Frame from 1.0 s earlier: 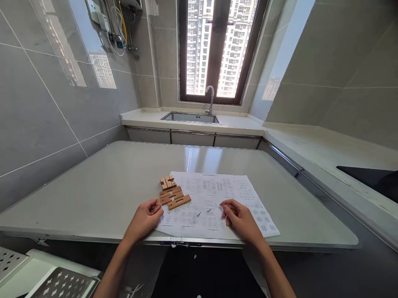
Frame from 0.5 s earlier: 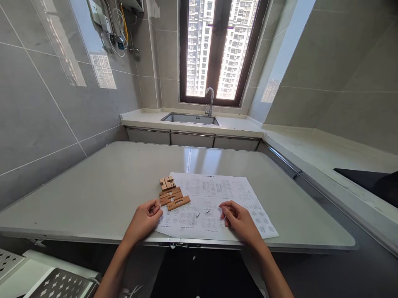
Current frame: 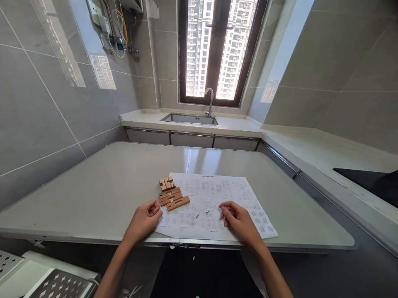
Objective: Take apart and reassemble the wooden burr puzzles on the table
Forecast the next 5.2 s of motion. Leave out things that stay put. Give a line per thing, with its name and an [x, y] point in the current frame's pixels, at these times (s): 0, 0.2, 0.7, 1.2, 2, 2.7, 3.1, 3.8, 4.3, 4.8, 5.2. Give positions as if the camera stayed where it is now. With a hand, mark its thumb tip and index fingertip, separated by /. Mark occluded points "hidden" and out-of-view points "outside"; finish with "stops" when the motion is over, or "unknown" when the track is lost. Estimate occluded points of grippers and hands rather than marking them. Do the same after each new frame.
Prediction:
small light wooden burr puzzle: [167, 184] [167, 184] [167, 184] [167, 184] [167, 184] [167, 184] [167, 182] [162, 178] [200, 192] [229, 214] [225, 214]
left hand: [160, 213]/[151, 215] [161, 213]/[152, 215] [160, 213]/[152, 215] [160, 213]/[152, 215] [161, 213]/[151, 215] [161, 208]/[151, 214] [175, 182]/[171, 178] [171, 182]/[165, 172] [207, 205]/[206, 184] [239, 232]/[238, 205] [224, 230]/[222, 205]
right hand: [221, 206]/[219, 210] [221, 206]/[219, 209] [221, 207]/[219, 210] [221, 207]/[219, 210] [221, 207]/[219, 210] [221, 207]/[219, 210] [222, 206]/[219, 210] [223, 206]/[220, 209] [225, 204]/[221, 207] [237, 207]/[233, 209] [226, 226]/[228, 206]

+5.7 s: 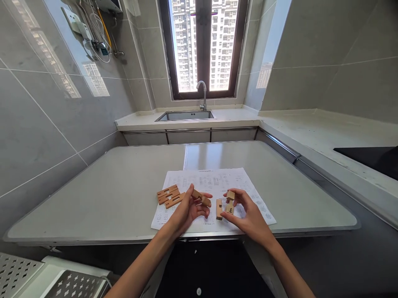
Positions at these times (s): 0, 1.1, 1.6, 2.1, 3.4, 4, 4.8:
small light wooden burr puzzle: [218, 203] [211, 206] [210, 205] [212, 205] [199, 200] [195, 202] [201, 211]
left hand: [193, 184]/[211, 198] [207, 194]/[219, 203] [205, 193]/[214, 193] [210, 197]/[219, 201] [196, 194]/[199, 193] [193, 195]/[199, 197] [212, 225]/[209, 201]
right hand: [221, 211]/[228, 192] [208, 210]/[211, 198] [208, 208]/[211, 198] [210, 207]/[212, 197] [218, 216]/[217, 206] [218, 216]/[214, 211] [215, 215]/[210, 211]

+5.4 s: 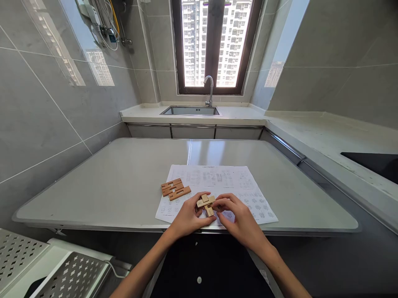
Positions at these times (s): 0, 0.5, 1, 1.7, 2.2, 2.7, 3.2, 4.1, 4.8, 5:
small light wooden burr puzzle: [206, 204] [208, 207] [209, 211] [207, 208] [214, 199] [242, 173] [239, 162] stops
flat brown slotted wooden slat: [171, 184] [171, 184] [171, 184] [171, 184] [171, 184] [171, 184] [171, 184] [176, 181] [180, 186] [185, 187]
flat brown slotted wooden slat: [180, 194] [180, 194] [180, 194] [180, 194] [180, 194] [180, 194] [180, 194] [180, 194] [188, 199] [193, 201]
flat brown slotted wooden slat: [173, 190] [173, 190] [173, 190] [173, 190] [173, 190] [173, 190] [173, 190] [179, 186] [184, 192] [188, 195]
left hand: [216, 219]/[213, 196] [213, 219]/[214, 197] [214, 223]/[217, 199] [215, 223]/[214, 197] [213, 219]/[211, 189] [213, 214]/[212, 199] [214, 210]/[214, 206] [178, 183]/[176, 179] [183, 189]/[178, 187] [187, 189]/[181, 193]
right hand: [219, 212]/[213, 208] [219, 210]/[213, 205] [218, 215]/[210, 211] [216, 205]/[214, 204] [222, 194]/[223, 207] [240, 172]/[243, 176] [226, 196]/[226, 199] [229, 194]/[227, 198] [215, 199]/[212, 198] [199, 208]/[195, 199]

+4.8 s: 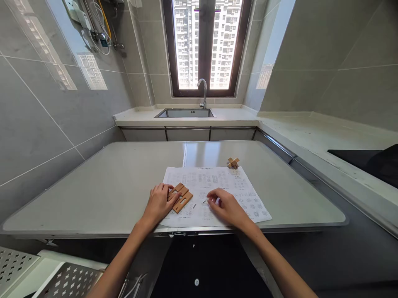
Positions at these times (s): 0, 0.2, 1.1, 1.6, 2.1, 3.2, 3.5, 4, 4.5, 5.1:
flat brown slotted wooden slat: [176, 190] [181, 190] [184, 185] [195, 191] [197, 195] [197, 194] [198, 195] [199, 194] stops
flat brown slotted wooden slat: [183, 202] [187, 205] [203, 189] [205, 183] [205, 188] [205, 189] [205, 190] [206, 190] [201, 193] [198, 193]
flat brown slotted wooden slat: [180, 195] [184, 198] stops
left hand: [179, 192]/[174, 191] [182, 192]/[177, 197] [181, 188]/[182, 193] [196, 193]/[196, 200] [199, 195]/[200, 202] stops
right hand: [210, 201]/[207, 200] [195, 211]/[191, 202] [206, 187]/[205, 193] [208, 190]/[201, 179] [209, 196]/[200, 179] [206, 198]/[202, 181] [207, 201]/[203, 182] [209, 202]/[204, 182] [206, 205]/[199, 185] [204, 203]/[196, 185]

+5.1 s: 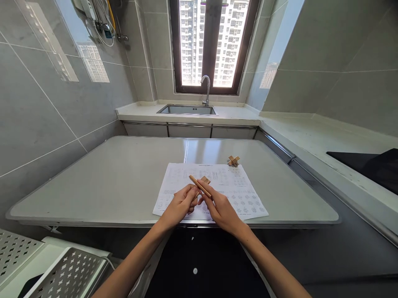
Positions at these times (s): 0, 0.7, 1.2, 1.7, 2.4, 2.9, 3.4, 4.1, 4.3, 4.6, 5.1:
flat brown slotted wooden slat: [200, 185] [175, 180] [176, 179] [182, 178] [187, 183] [185, 184] [191, 187] [197, 188] [199, 185] [220, 176] [241, 167]
flat brown slotted wooden slat: [200, 186] [175, 177] [176, 176] [182, 174] [185, 176] [184, 177] [187, 184] [193, 186] [197, 183] [220, 176] [241, 167]
flat brown slotted wooden slat: [186, 192] [183, 193] [194, 189] [211, 175] [195, 171] [194, 174] [196, 186] [203, 188] [201, 188] [220, 176] [241, 167]
left hand: [200, 187]/[199, 196] [174, 181]/[180, 181] [176, 181]/[182, 181] [181, 179]/[187, 181] [188, 179]/[190, 185] [186, 181]/[188, 188] [191, 194]/[193, 205] [193, 199]/[195, 210] [189, 187]/[193, 206] [173, 184]/[173, 193] [165, 190]/[164, 197]
right hand: [204, 196]/[197, 180] [189, 194]/[187, 185] [196, 187]/[199, 189] [210, 173]/[204, 171] [197, 170]/[188, 167] [202, 172]/[195, 173] [197, 185]/[192, 191] [203, 189]/[195, 193] [203, 190]/[200, 198] [222, 180]/[223, 181] [238, 168]/[240, 170]

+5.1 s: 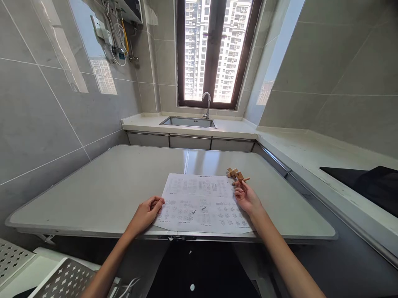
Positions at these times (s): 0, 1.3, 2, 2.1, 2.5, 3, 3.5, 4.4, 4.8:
right hand: [237, 180]/[239, 183] [221, 203]/[220, 207] stops

